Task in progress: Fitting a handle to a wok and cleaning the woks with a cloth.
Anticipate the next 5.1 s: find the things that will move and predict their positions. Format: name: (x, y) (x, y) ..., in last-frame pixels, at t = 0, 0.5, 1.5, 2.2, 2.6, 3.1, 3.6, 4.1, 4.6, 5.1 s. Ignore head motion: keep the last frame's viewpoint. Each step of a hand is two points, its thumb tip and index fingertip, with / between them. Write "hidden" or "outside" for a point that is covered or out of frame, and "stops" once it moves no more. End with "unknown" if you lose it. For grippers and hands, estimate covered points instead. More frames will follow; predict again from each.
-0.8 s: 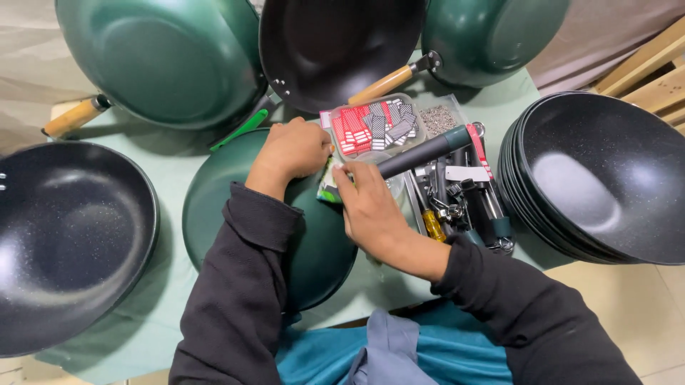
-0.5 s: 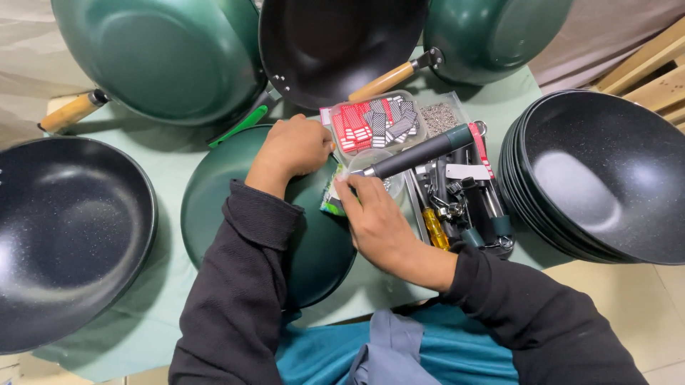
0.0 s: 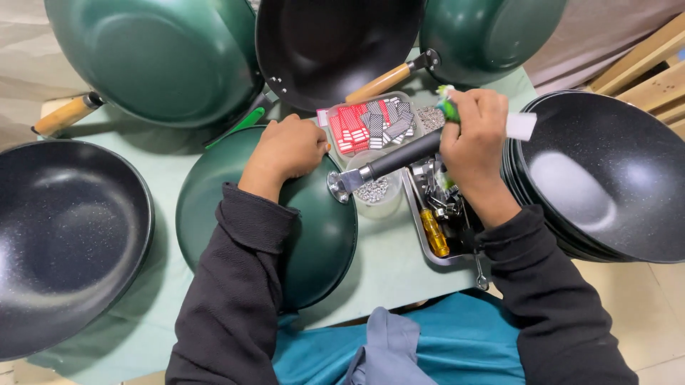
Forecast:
green and white patterned cloth: (449, 109) (421, 133) (370, 162) (354, 169) (440, 179) (351, 174) (444, 178) (372, 163) (453, 165) (348, 165)
right hand: (461, 118)/(451, 97) (410, 140)/(414, 131) (364, 166)/(369, 150) (352, 171)/(360, 161) (435, 114)/(443, 121) (349, 175)/(357, 164) (443, 108)/(447, 117) (374, 156)/(382, 150) (464, 103)/(466, 120) (348, 167)/(354, 154)

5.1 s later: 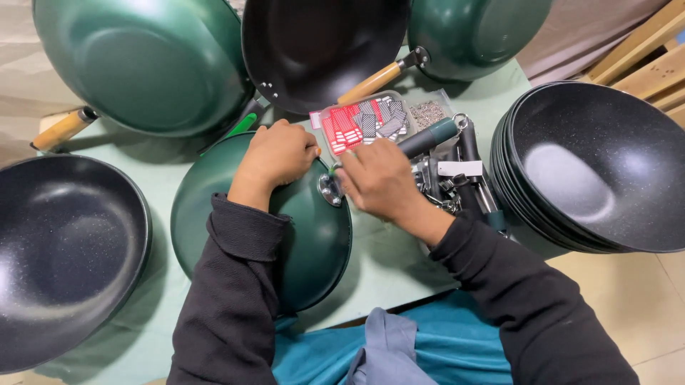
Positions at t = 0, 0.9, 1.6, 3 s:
green wok with dark grey and green handle: (261, 222) (263, 223) (261, 221) (289, 226)
green and white patterned cloth: (338, 167) (320, 187) (442, 126) (360, 160)
left hand: (315, 147)/(310, 161) (313, 144)/(305, 165) (311, 143)/(303, 162) (192, 218)/(209, 206)
right hand: (338, 169)/(343, 155) (327, 209)/(319, 182) (462, 99)/(459, 90) (363, 162)/(374, 153)

